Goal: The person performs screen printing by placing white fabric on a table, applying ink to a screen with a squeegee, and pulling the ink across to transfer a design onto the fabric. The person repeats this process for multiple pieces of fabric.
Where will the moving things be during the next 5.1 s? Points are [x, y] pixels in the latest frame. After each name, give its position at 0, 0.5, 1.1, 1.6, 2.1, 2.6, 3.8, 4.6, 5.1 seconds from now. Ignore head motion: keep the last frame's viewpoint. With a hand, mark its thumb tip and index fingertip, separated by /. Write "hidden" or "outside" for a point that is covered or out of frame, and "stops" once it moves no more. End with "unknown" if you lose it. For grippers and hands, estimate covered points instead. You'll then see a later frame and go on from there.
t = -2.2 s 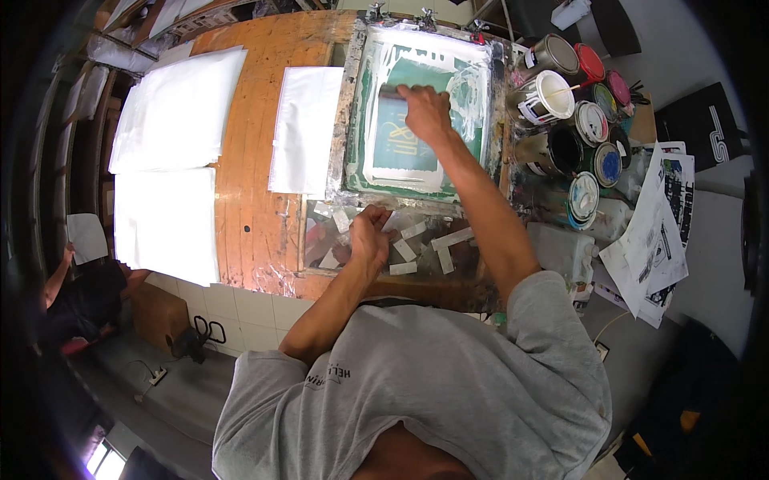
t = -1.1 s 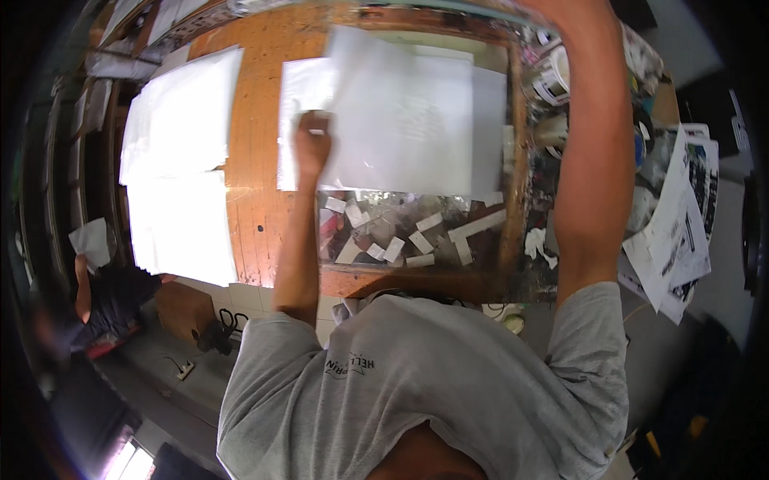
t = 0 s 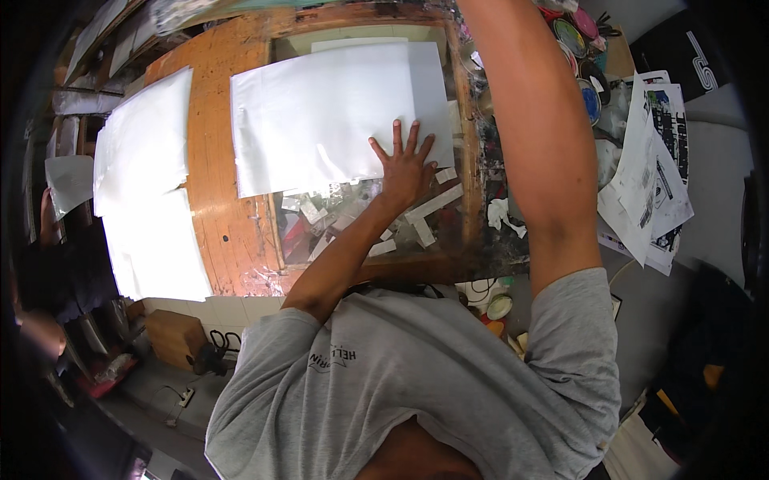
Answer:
green screen printing frame: hidden hidden [367, 94] [367, 93] [367, 87] [346, 74] [349, 5] stops
small dark squeegee: hidden hidden [362, 151] [359, 125] [355, 72] [336, 103] hidden hidden hidden
translucent white plastic sheet: [327, 118] [327, 116] [265, 130] stops
left hand: [432, 162]/[428, 136] [411, 176]/[398, 147] [337, 184]/[344, 179] [344, 194]/[347, 198] [346, 195]/[346, 194] [311, 158]/[318, 142] [385, 132]/[382, 139] [412, 171]/[395, 140] [414, 177]/[399, 151]
right hand: outside outside [374, 164]/[357, 141] [362, 135]/[351, 123] [366, 86]/[347, 71] [322, 113]/[350, 87] outside unknown

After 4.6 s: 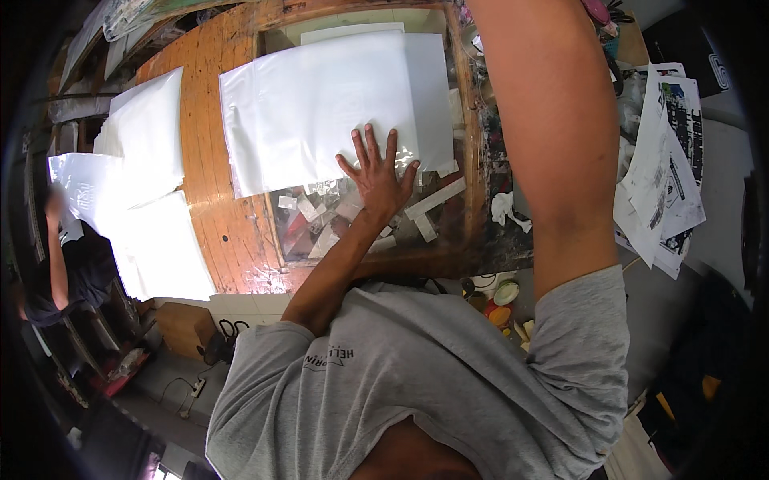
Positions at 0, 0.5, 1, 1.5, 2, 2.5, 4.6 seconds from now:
green screen printing frame: outside outside [360, 84] [366, 75] [357, 80] [253, 25] hidden
small dark squeegee: hidden hidden [355, 149] [352, 85] [351, 150] outside hidden
translucent white plastic sheet: [320, 110] [326, 107] [255, 129] [255, 129] [255, 129] [313, 121] [64, 180]
left hand: [413, 163]/[394, 132] [415, 170]/[399, 142] [325, 183]/[338, 174] [338, 189]/[344, 189] [335, 192]/[342, 189] [268, 122]/[257, 135] [411, 166]/[405, 142]

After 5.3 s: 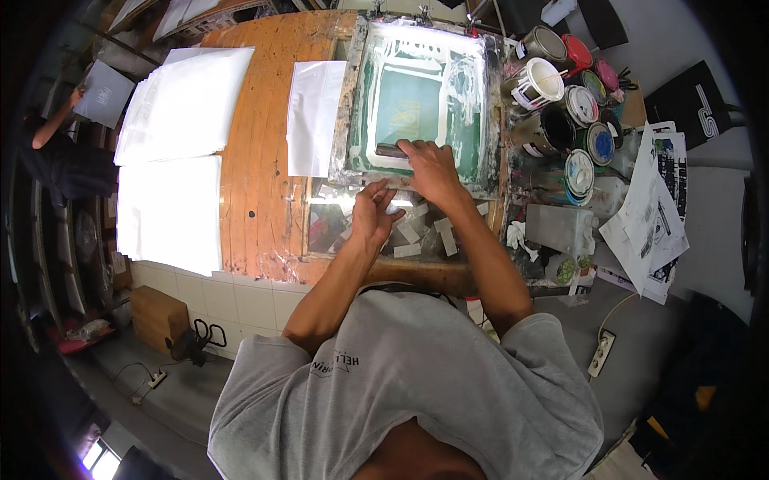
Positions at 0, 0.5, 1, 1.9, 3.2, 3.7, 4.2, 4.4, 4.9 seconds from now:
green screen printing frame: [421, 106] [419, 106] [418, 106] [430, 49] hidden hidden hidden hidden [428, 86]
small dark squeegee: [406, 152] [408, 121] [431, 47] [427, 39] hidden hidden hidden hidden [409, 87]
translucent white plastic sheet: hidden hidden hidden hidden [377, 120] [386, 122] [391, 124] [388, 126] [386, 152]
left hand: [378, 180]/[382, 180] [378, 196]/[380, 196] [380, 198]/[379, 198] [354, 94]/[367, 95] [444, 163]/[442, 155] [460, 181]/[462, 156] [444, 185]/[442, 158] [444, 187]/[440, 162] [398, 160]/[383, 135]
right hand: [412, 166]/[401, 148] [412, 134]/[399, 121] [435, 56]/[424, 41] [402, 46]/[442, 42] outside unknown

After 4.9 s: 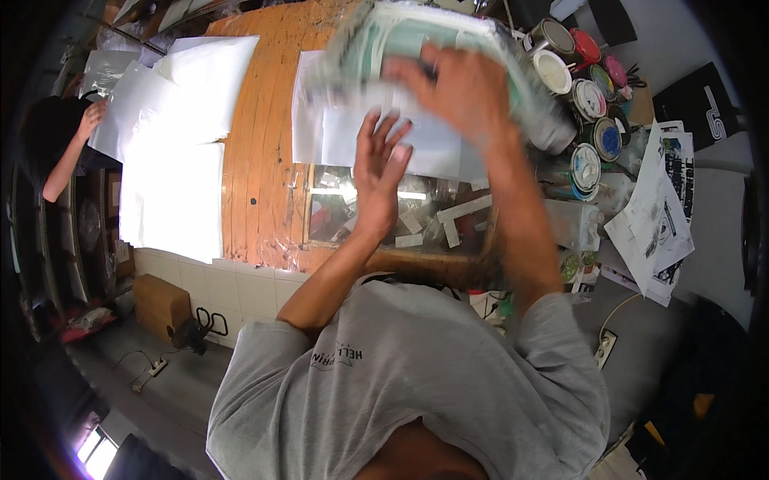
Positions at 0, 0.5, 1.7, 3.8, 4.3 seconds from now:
green screen printing frame: [435, 72] [429, 94] [420, 14] hidden [459, 9]
small dark squeegee: [416, 72] [411, 144] [434, 1] hidden hidden
translucent white plastic sheet: [390, 138] [390, 138] [393, 117] [211, 85] [211, 85]
left hand: [403, 146]/[388, 121] [382, 176]/[385, 178] [341, 101]/[330, 101] [451, 177]/[446, 148] [451, 178]/[445, 149]
right hand: [391, 69]/[426, 65] [416, 159]/[403, 138] [410, 1]/[455, 14] unknown

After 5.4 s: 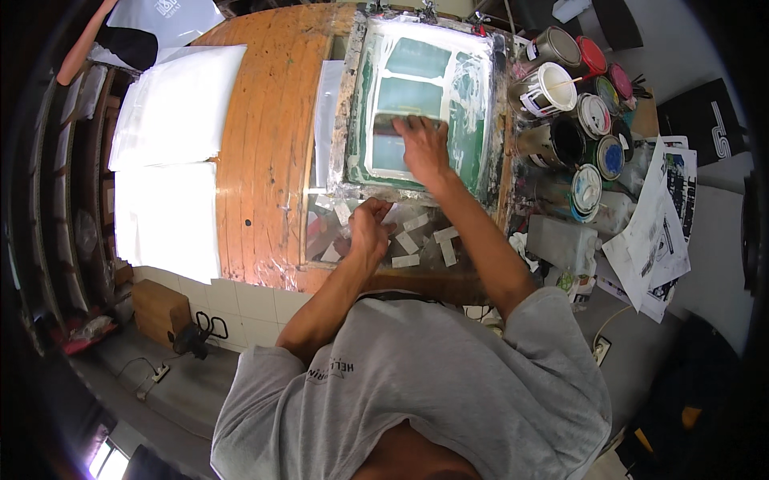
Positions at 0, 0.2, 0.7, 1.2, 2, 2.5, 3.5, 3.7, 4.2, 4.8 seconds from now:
green screen printing frame: [422, 108] [424, 110] [418, 109] [442, 51] [443, 4] [449, 8] [460, 3] [483, 8] [450, 16] [397, 26]
small dark squeegee: [406, 125] [412, 80] [410, 159] [437, 35] hidden hidden hidden hidden hidden hidden
stack of white plastic sheets: [166, 220] [166, 220] [166, 220] [166, 220] [166, 220] [166, 220] [166, 220] [169, 218] [176, 214] [107, 241]
left hand: [377, 202]/[379, 202] [377, 203]/[378, 203] [376, 200]/[375, 200] [340, 106]/[345, 97] [245, 211]/[250, 191] outside/[306, 479] [149, 207]/[137, 203] [149, 205]/[138, 202] [149, 208]/[139, 202] [101, 226]/[89, 192]
right hand: [410, 139]/[398, 124] [422, 91]/[406, 79] [426, 175]/[405, 151] [399, 44]/[448, 34] outside outside outside [580, 33]/[585, 9] [536, 1]/[558, 15] outside

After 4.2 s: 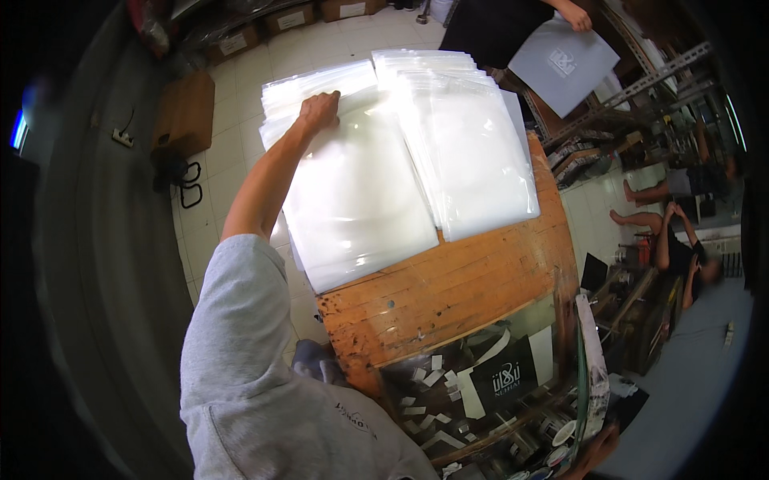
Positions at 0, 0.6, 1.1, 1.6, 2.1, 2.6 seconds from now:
green screen printing frame: [590, 374] [585, 381] [612, 399] [602, 406] hidden hidden
stack of white plastic sheets: [354, 190] [465, 321] [537, 408] [498, 347] [505, 363] [502, 357]
left hand: [331, 119]/[333, 101] [391, 166]/[439, 127] [554, 338]/[571, 303] [501, 292]/[508, 278] [458, 392]/[479, 389] [458, 398]/[469, 396]
right hand: [611, 422]/[608, 426] [605, 409]/[611, 405] [653, 391]/[635, 394] [649, 395]/[624, 405] [652, 390]/[628, 405] [641, 405]/[616, 421]

